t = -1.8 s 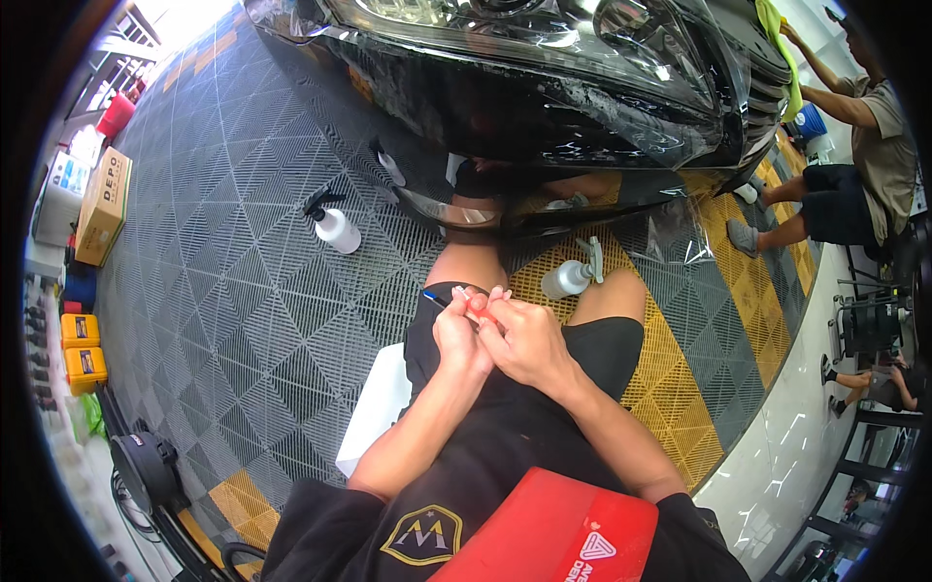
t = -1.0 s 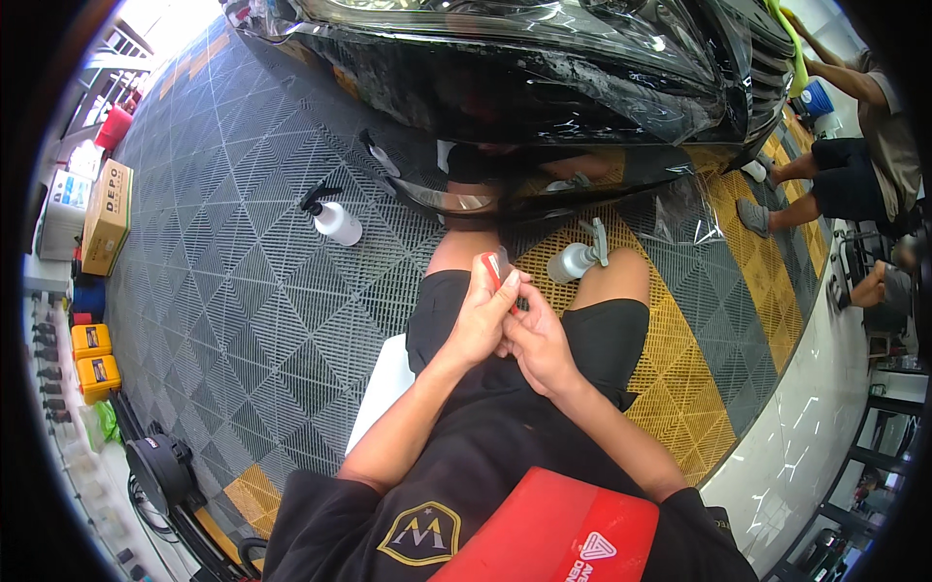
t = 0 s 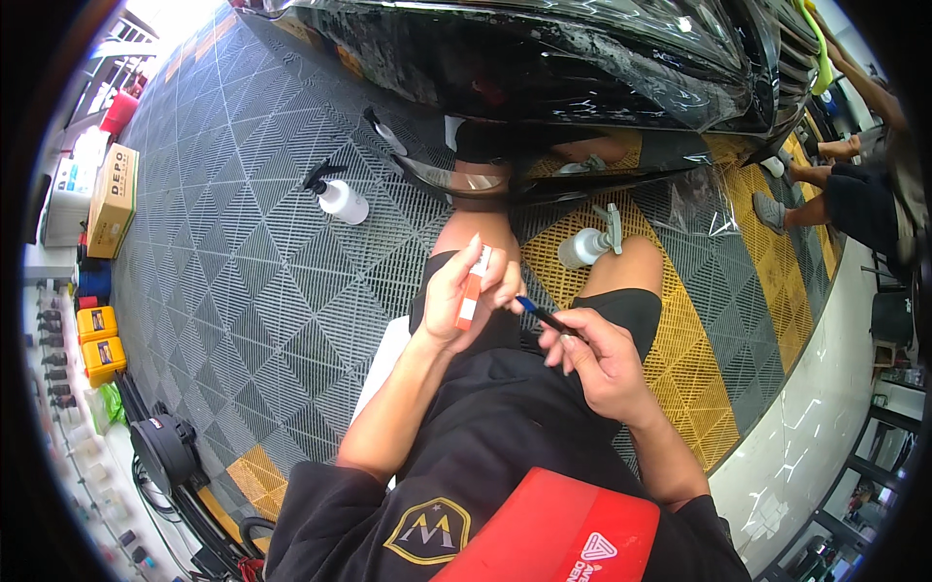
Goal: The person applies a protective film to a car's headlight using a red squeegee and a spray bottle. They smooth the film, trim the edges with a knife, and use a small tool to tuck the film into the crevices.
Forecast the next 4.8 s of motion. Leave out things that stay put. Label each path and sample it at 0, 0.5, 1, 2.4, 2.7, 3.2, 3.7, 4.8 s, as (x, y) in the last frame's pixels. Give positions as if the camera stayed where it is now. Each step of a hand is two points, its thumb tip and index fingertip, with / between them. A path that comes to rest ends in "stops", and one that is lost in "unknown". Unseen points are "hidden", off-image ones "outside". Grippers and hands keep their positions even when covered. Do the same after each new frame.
red blade case: (473, 288) (478, 295) (480, 296) (494, 315) (479, 303) (508, 283) hidden (537, 350)
slim metal utility knife: (549, 319) (536, 320) (537, 335) (547, 348) (595, 347) (555, 278) (547, 390) (658, 300)
small red and white case cap: (465, 319) (465, 324) (466, 328) (480, 347) (470, 337) (524, 306) hidden (638, 310)
left hand: (474, 232)/(486, 289) (484, 237)/(488, 297) (485, 240)/(487, 303) (501, 257)/(510, 313) (483, 246)/(496, 303) (480, 249)/(517, 259) (555, 422)/(549, 416) (563, 359)/(557, 359)
right hand: (564, 341)/(547, 324) (559, 346)/(555, 335) (551, 348)/(557, 340) (577, 365)/(582, 357) (617, 360)/(623, 354) (527, 313)/(530, 321) (551, 405)/(561, 409) (641, 307)/(648, 319)

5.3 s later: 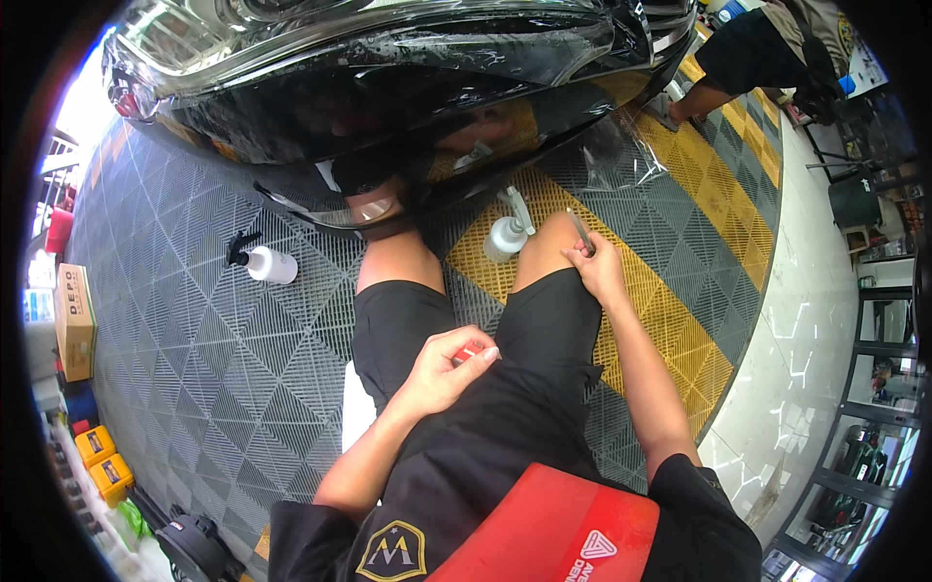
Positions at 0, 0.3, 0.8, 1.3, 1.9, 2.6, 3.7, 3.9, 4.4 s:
red blade case: (465, 355) (448, 328) (435, 304) (424, 310) (401, 293) (368, 285) (392, 283) (405, 293) (388, 288)
slim metal utility knife: (581, 234) (593, 224) (454, 288) (455, 300) (447, 300) (417, 280) (438, 298) (455, 324) (435, 296)
short snap-off blade strip: hidden hidden hidden hidden hidden (625, 263) (566, 261) (480, 276) hidden
left hand: (494, 354)/(492, 356) (479, 320)/(478, 327) (458, 282)/(471, 282) (448, 285)/(463, 291) (424, 268)/(435, 267) (390, 256)/(404, 255) (412, 267)/(435, 272) (426, 279)/(448, 286) (410, 268)/(432, 268)
right hand: (567, 251)/(582, 253) (584, 242)/(584, 228) (486, 327)/(471, 321) (486, 318)/(489, 345) (486, 335)/(473, 335) (634, 278)/(628, 279) (572, 265)/(561, 245) (486, 296)/(486, 291) (468, 293)/(457, 275)

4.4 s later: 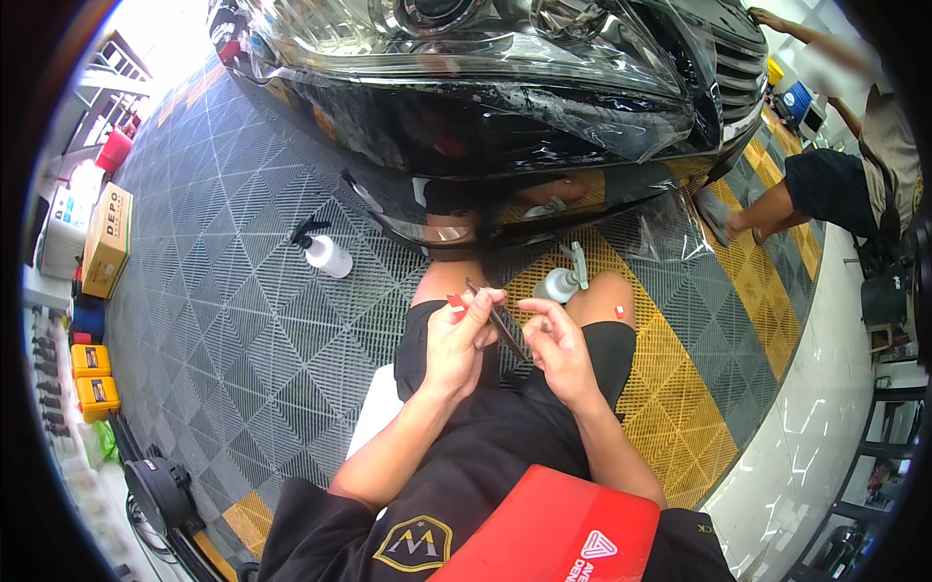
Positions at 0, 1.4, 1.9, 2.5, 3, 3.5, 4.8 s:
red blade case: (457, 306) (498, 324) stops
left hand: (482, 293)/(501, 298) (515, 321)/(514, 313) (514, 319)/(513, 310) (518, 318)/(517, 316) (521, 319)/(516, 319) (524, 318)/(516, 324) (528, 325)/(525, 323)
right hand: (525, 328)/(518, 309) (506, 326)/(511, 315) (518, 312)/(518, 307) (524, 305)/(520, 303) (525, 307)/(518, 301) (523, 304)/(524, 299) (546, 297)/(549, 292)

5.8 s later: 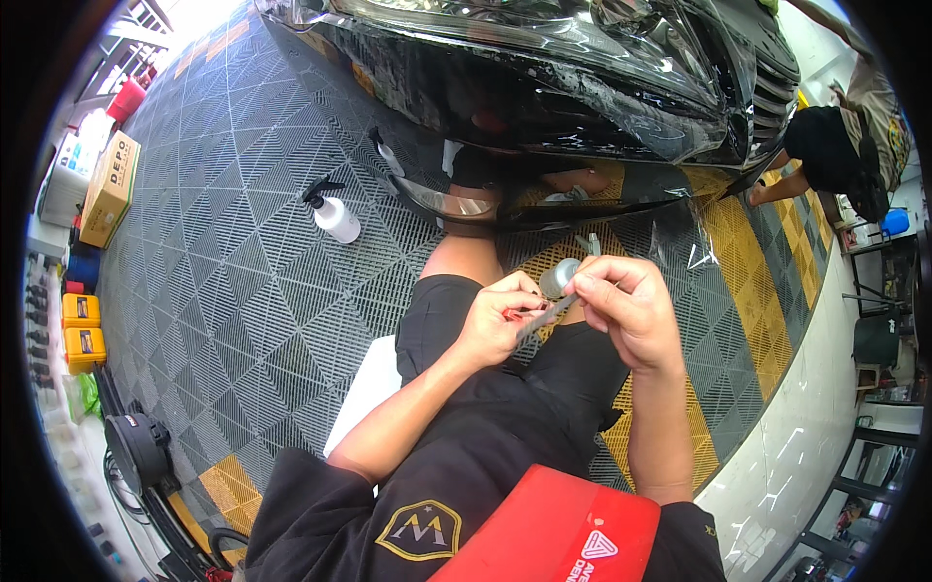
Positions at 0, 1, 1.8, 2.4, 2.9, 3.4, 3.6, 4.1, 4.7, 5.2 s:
red blade case: (513, 314) hidden (475, 278) (474, 278) (475, 276) (471, 275) (481, 281) (472, 284) (461, 278) (470, 282)
slim metal utility knife: hidden hidden (516, 294) (521, 300) (519, 297) (519, 297) (524, 301) (519, 307) (507, 290) (508, 272)
snap-off blade strip: (548, 316) (588, 248) (534, 266) (535, 290) (540, 286) (535, 285) (542, 298) (536, 298) (524, 276) (525, 282)
left hand: (549, 318)/(552, 313) (537, 288)/(539, 296) (513, 258)/(519, 273) (512, 265)/(525, 270) (517, 261)/(523, 271) (511, 261)/(525, 267) (521, 273)/(541, 272) (514, 270)/(533, 262) (505, 261)/(507, 242) (513, 267)/(516, 255)
right hand: (580, 281)/(568, 289) (623, 233)/(612, 243) (560, 271)/(543, 264) (539, 292)/(529, 275) (570, 306)/(556, 293) (556, 289)/(549, 298) (537, 290)/(530, 303) (539, 291)/(535, 288) (542, 307)/(537, 292) (538, 297)/(540, 302)

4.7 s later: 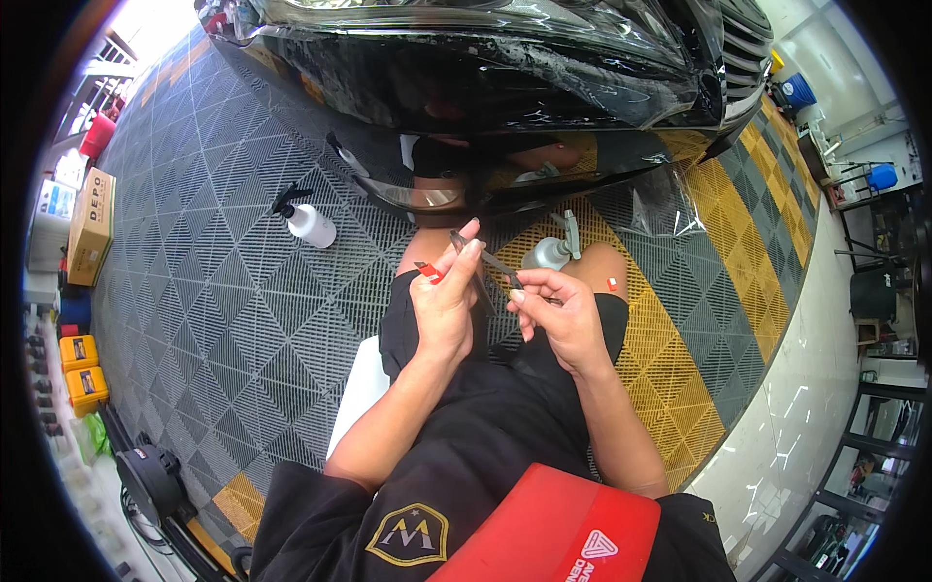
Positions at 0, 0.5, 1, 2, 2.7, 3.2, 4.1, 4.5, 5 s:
red blade case: (430, 272) (440, 276) (410, 264) (388, 252) (414, 258) (442, 275) (458, 281) (455, 276) (441, 253)
slim metal utility knife: (479, 279) (478, 261) (462, 264) (443, 250) (464, 263) (482, 272) (487, 273) (490, 275) (497, 280)
snap-off blade strip: (495, 263) (497, 269) (528, 260) (508, 299) (506, 303) (508, 296) (506, 291) hidden hidden
left hand: (472, 250)/(474, 230) (482, 255)/(485, 242) (428, 239)/(454, 234) (413, 221)/(429, 222) (446, 234)/(455, 240) (477, 256)/(480, 261) (493, 266)/(493, 269) (483, 259)/(495, 267) (455, 247)/(484, 250)
right hand: (516, 293)/(511, 278) (512, 283)/(515, 288) (546, 293)/(550, 296) (529, 322)/(529, 331) (524, 325)/(524, 328) (524, 313)/(521, 314) (512, 299)/(520, 316) (509, 309)/(505, 308) (523, 316)/(514, 315)

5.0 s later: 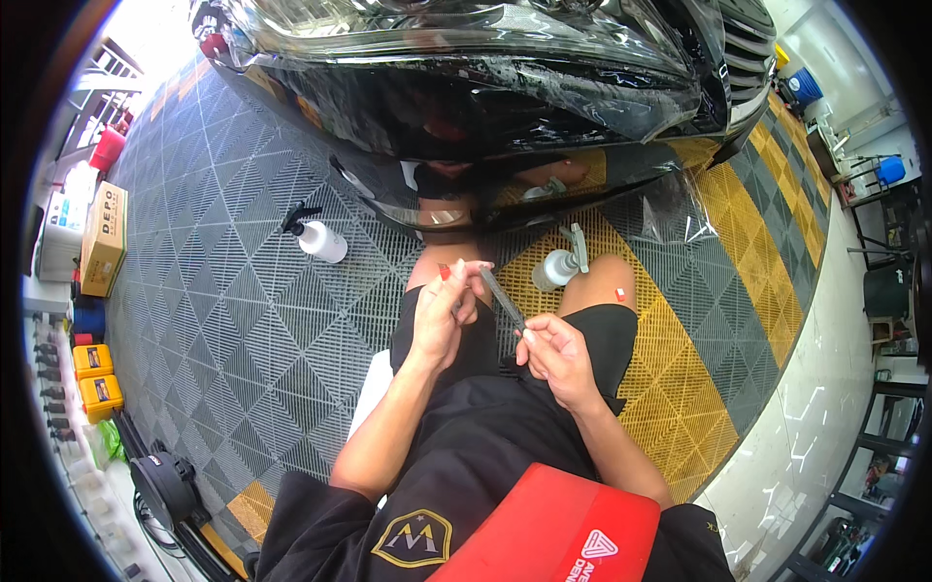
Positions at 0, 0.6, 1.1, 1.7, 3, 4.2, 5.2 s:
red blade case: (446, 274) (444, 291) (442, 296) (459, 312) (511, 316) (520, 317) hidden
slim metal utility knife: (502, 298) (493, 296) (497, 288) (511, 292) (510, 309) hidden (532, 301)
small red and white case cap: (620, 294) (620, 294) (620, 294) (620, 294) (540, 305) hidden hidden
left hand: (460, 267)/(489, 268) (479, 280)/(490, 282) (477, 276)/(484, 280) (491, 285)/(500, 290) (511, 312)/(511, 297) (522, 314)/(523, 301) (536, 309)/(536, 302)
right hand: (529, 334)/(520, 332) (534, 348)/(528, 331) (554, 307)/(556, 300) (571, 292)/(573, 282) (553, 306)/(540, 296) (524, 317)/(518, 307) (596, 424)/(595, 419)

